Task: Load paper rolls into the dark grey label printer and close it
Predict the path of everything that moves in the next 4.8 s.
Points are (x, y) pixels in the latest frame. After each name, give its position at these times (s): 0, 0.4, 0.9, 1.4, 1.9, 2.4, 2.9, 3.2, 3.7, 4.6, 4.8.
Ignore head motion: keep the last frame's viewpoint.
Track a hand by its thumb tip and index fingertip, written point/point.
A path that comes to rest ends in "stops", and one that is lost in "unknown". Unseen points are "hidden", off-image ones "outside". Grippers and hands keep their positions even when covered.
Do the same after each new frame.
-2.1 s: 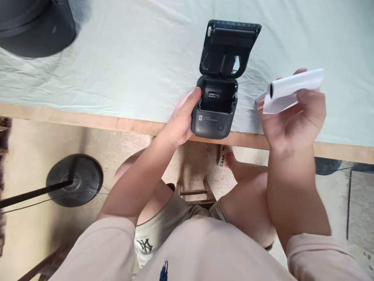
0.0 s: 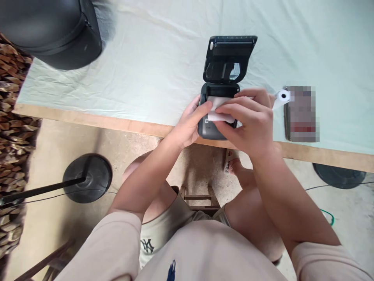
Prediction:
white paper roll with wide black core: (221, 108) (224, 116) (216, 129) (213, 124) (225, 108) (227, 116) (251, 101) (245, 106) stops
white paper roll with narrow core: (281, 98) (281, 98) (281, 98) (281, 98) (281, 98) (281, 98) (281, 98) (281, 98) (270, 103) (240, 115) (236, 119)
left hand: (216, 95)/(214, 100) (229, 118)/(217, 97) (219, 91)/(213, 87) (188, 88)/(209, 93) (214, 92)/(220, 97) (215, 96)/(220, 98) (201, 84)/(213, 92) (200, 85)/(213, 91) (205, 87)/(213, 95) (225, 107)/(214, 98) (229, 122)/(216, 96)
right hand: (212, 116)/(216, 120) (258, 84)/(277, 52) (223, 98)/(227, 86) (232, 96)/(238, 79) (247, 80)/(251, 88) (228, 117)/(229, 99) (232, 106)/(239, 92) (250, 106)/(261, 85) unknown

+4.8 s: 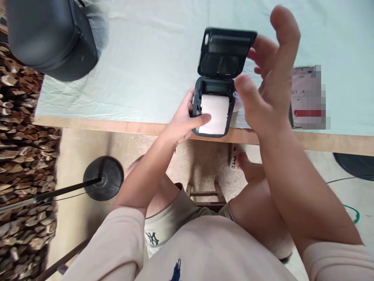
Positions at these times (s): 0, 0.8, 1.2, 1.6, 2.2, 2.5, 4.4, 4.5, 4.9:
dark grey label printer: (214, 105) (206, 103) (208, 102) (216, 106) (216, 110) (213, 106) stops
white paper roll with wide black core: (237, 108) (237, 108) (237, 108) (237, 108) (237, 108) (237, 108) (253, 83) (280, 44) (236, 91)
white paper roll with narrow core: (214, 110) (202, 121) (203, 119) (217, 104) (221, 110) (317, 70) (275, 88) stops
left hand: (218, 114)/(206, 89) (183, 76)/(206, 94) (186, 86)/(197, 94) (198, 88)/(207, 83) (207, 94)/(210, 85) (194, 91)/(205, 83) (193, 88)/(209, 79) (196, 88)/(210, 80) (201, 88)/(210, 92)
right hand: (236, 76)/(250, 19) (219, 89)/(224, 64) (224, 110)/(222, 68) (256, 65)/(274, 59) (226, 112)/(222, 92) (310, 86)/(312, 65) (254, 87)/(250, 72) (261, 53)/(283, 24) (228, 96)/(248, 86)

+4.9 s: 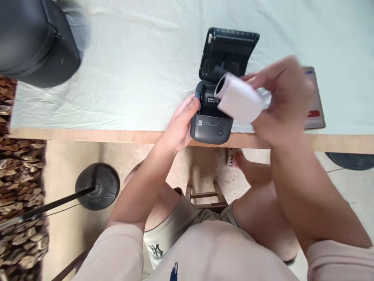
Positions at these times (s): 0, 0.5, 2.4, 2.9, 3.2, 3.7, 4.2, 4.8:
white paper roll with wide black core: (238, 98) (214, 110) (208, 134) (207, 130) (209, 130) (207, 126) (212, 106) (214, 110)
left hand: (198, 93)/(208, 97) (200, 89)/(204, 99) (204, 101)/(204, 97) (206, 98)/(203, 97) (201, 98)/(204, 96) (188, 87)/(200, 96) (199, 91)/(208, 95) (204, 96)/(210, 94)
right hand: (230, 104)/(251, 92) (225, 114)/(215, 116) unknown

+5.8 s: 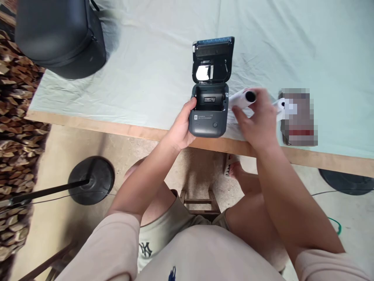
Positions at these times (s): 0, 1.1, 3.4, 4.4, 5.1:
dark grey label printer: (209, 108) (213, 111) (211, 116) (211, 115) (208, 111)
white paper roll with wide black core: (243, 99) hidden hidden hidden (248, 107)
white paper roll with narrow core: (280, 107) (245, 90) (206, 133) (274, 84) (281, 97)
left hand: (193, 94)/(210, 98) (205, 97)/(208, 97) (191, 96)/(206, 108) (195, 91)/(212, 102) (188, 92)/(209, 102)
right hand: (230, 110)/(236, 97) (236, 102)/(239, 67) (220, 122)/(211, 94) (268, 105)/(274, 72) (276, 95)/(265, 75)

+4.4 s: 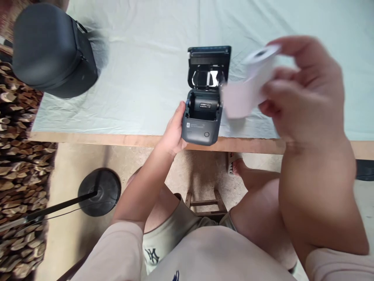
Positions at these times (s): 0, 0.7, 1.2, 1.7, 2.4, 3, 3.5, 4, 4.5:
white paper roll with wide black core: hidden (239, 103) (240, 91) (233, 82) (202, 107) (207, 116) (200, 133) (199, 131) (208, 119)
white paper roll with narrow core: (252, 78) (269, 89) hidden hidden (265, 92) stops
left hand: (183, 94)/(201, 102) (177, 95)/(198, 103) (172, 93)/(198, 100) (185, 96)/(200, 102) (190, 98)/(200, 104) (209, 124)/(201, 108) (195, 104)/(201, 107) (184, 95)/(196, 108) (197, 103)/(207, 109)
right hand: (253, 100)/(253, 65) (265, 87)/(251, 69) (242, 100)/(228, 81) (222, 88)/(229, 87) (211, 109)/(205, 110) (244, 77)/(241, 62) (194, 115)/(205, 89) (209, 125)/(207, 89) (214, 114)/(218, 111)

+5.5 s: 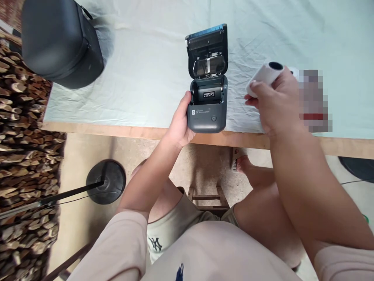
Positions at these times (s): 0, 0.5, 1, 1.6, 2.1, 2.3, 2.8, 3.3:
dark grey label printer: (207, 104) (210, 104) (211, 105) (212, 109) (217, 110) (214, 107) (221, 110) (219, 109)
white paper roll with wide black core: (265, 79) (247, 94) stops
white paper roll with narrow core: (293, 74) (293, 74) (286, 72) hidden (216, 101) (202, 107) (212, 117) (211, 135)
left hand: (190, 83)/(210, 97) (192, 83)/(210, 93) (186, 91)/(209, 89) (197, 89)/(208, 97) (203, 93)/(210, 101) (198, 90)/(208, 100) (221, 120)/(214, 97) (215, 117)/(206, 99)
right hand: (249, 86)/(254, 78) (260, 99)/(266, 70) (275, 91)/(284, 64) (224, 108)/(223, 86) (228, 102)/(224, 97) (221, 109)/(220, 109) (253, 92)/(274, 57) unknown

